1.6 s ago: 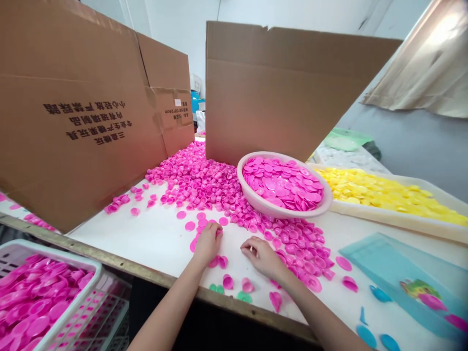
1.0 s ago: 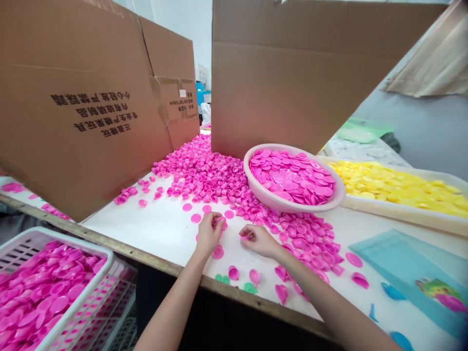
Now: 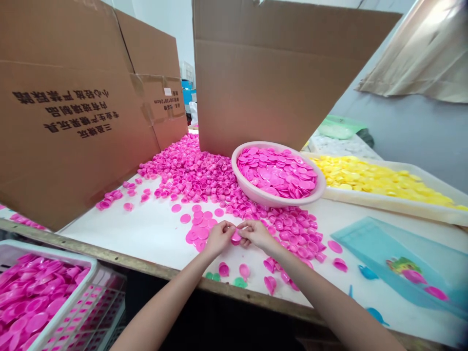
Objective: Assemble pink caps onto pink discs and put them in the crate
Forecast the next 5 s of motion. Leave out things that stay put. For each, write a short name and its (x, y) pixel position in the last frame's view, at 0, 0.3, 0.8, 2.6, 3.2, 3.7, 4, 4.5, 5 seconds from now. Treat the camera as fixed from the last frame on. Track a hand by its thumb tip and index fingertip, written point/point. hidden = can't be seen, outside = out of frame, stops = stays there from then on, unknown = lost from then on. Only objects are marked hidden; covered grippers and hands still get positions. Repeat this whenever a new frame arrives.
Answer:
pink disc: (186, 218) (186, 218) (186, 218) (186, 218) (184, 220) (222, 230) (232, 232) (233, 239) hidden
pink cap: hidden hidden hidden (245, 218) (249, 225) (231, 237) (231, 243) (232, 245) hidden
left hand: (234, 227)/(235, 229) (235, 232)/(236, 233) (231, 228)/(229, 237) (69, 262)/(66, 258) (185, 221)/(183, 214) (219, 226)/(221, 223) (229, 227)/(232, 227) (232, 228)/(230, 233) (235, 223)/(234, 220)
right hand: (236, 232)/(236, 229) (238, 237)/(238, 235) (237, 238)/(238, 237) (247, 217)/(242, 209) (252, 228)/(246, 217) (235, 239)/(235, 226) (235, 232)/(232, 227) (235, 240)/(233, 237) (234, 245)/(234, 242)

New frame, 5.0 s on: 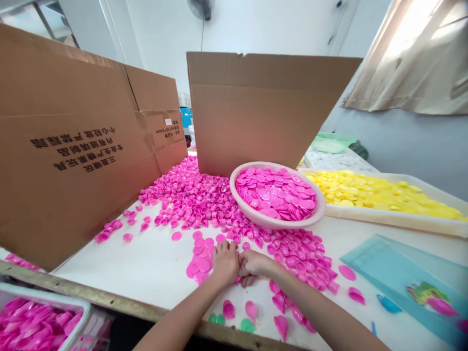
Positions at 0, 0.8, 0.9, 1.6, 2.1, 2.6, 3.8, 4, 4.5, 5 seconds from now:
pink disc: hidden hidden hidden hidden (191, 268) (232, 253) (240, 263) hidden hidden hidden
pink cap: hidden (245, 252) (245, 252) (245, 247) (237, 266) (237, 266) hidden hidden hidden hidden
left hand: (237, 251)/(236, 246) (224, 270)/(227, 277) (220, 275)/(225, 276) (87, 307)/(83, 297) (193, 265)/(196, 261) (237, 258)/(236, 249) (237, 243)/(234, 240) (237, 243)/(236, 242) (233, 243)/(233, 247) (62, 312)/(59, 308)
right hand: (238, 277)/(237, 273) (224, 293)/(222, 281) (222, 297)/(219, 286) (246, 251)/(245, 238) (239, 255)/(236, 251) (239, 251)/(237, 248) (241, 264)/(239, 261) (241, 263)/(240, 260) (235, 261)/(234, 261) (241, 247)/(239, 234)

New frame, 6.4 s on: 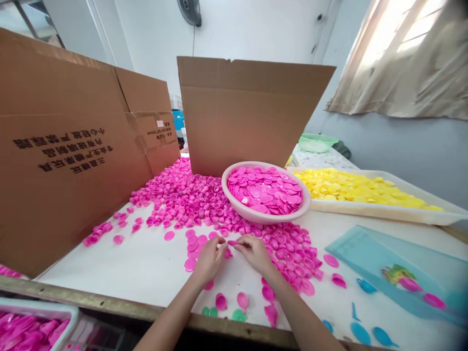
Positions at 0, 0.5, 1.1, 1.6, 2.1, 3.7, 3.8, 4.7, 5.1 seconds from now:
pink disc: (233, 243) (241, 240) (225, 256) (227, 262) (225, 260) hidden hidden hidden hidden
pink disc: hidden hidden hidden (191, 265) (191, 265) (191, 265) (191, 265) (194, 260) (226, 249)
pink cap: hidden hidden hidden hidden hidden (223, 236) (221, 238) (225, 262) (227, 263)
left hand: (227, 246)/(227, 246) (227, 250)/(227, 255) (220, 248)/(221, 257) stops
right hand: (237, 246)/(235, 246) (244, 239)/(242, 233) (225, 252)/(225, 252) (224, 256)/(227, 255) (224, 255)/(226, 254) (225, 241)/(220, 226) (224, 240)/(220, 229) (228, 264)/(224, 258) (229, 248)/(225, 246)

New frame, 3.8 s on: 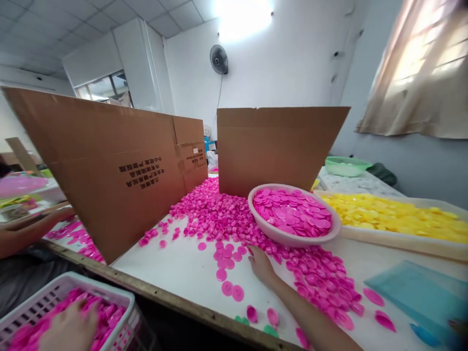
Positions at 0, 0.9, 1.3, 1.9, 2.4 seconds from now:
pink disc: (222, 275) (226, 270) (256, 264) (257, 273) (257, 279)
pink cap: (250, 253) (256, 275) (259, 274) (256, 278) hidden
left hand: (96, 298)/(96, 302) (226, 266)/(228, 270) (255, 263)/(259, 267) (253, 269)/(253, 268) (257, 269)/(255, 272)
right hand: (253, 256)/(249, 245) (258, 278)/(254, 272) (260, 260)/(255, 260) (259, 269)/(256, 266) (259, 274)/(259, 272)

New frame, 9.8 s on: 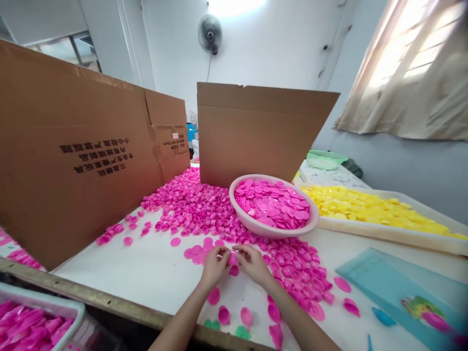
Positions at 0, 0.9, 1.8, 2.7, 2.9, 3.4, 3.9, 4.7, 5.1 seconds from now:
pink disc: (231, 253) (238, 269) (236, 269) hidden hidden hidden hidden hidden hidden
pink disc: hidden (197, 247) (197, 247) (197, 248) (193, 250) (196, 258) (198, 251) (233, 264) (236, 269)
pink cap: hidden hidden (257, 251) (244, 255) (233, 268) stops
left hand: (230, 251)/(231, 253) (233, 247)/(233, 248) (233, 249)/(233, 250) (199, 246)/(195, 242) (194, 249)/(191, 246) (199, 254)/(192, 254) (203, 251)/(201, 251) (234, 261)/(231, 265) (235, 250)/(229, 260)
right hand: (237, 252)/(233, 246) (238, 262)/(238, 265) (236, 264)/(234, 266) (244, 255)/(238, 253) (235, 270)/(233, 268) (245, 257)/(241, 256) (243, 256)/(239, 256) (234, 262)/(233, 264) (233, 265)/(235, 267)

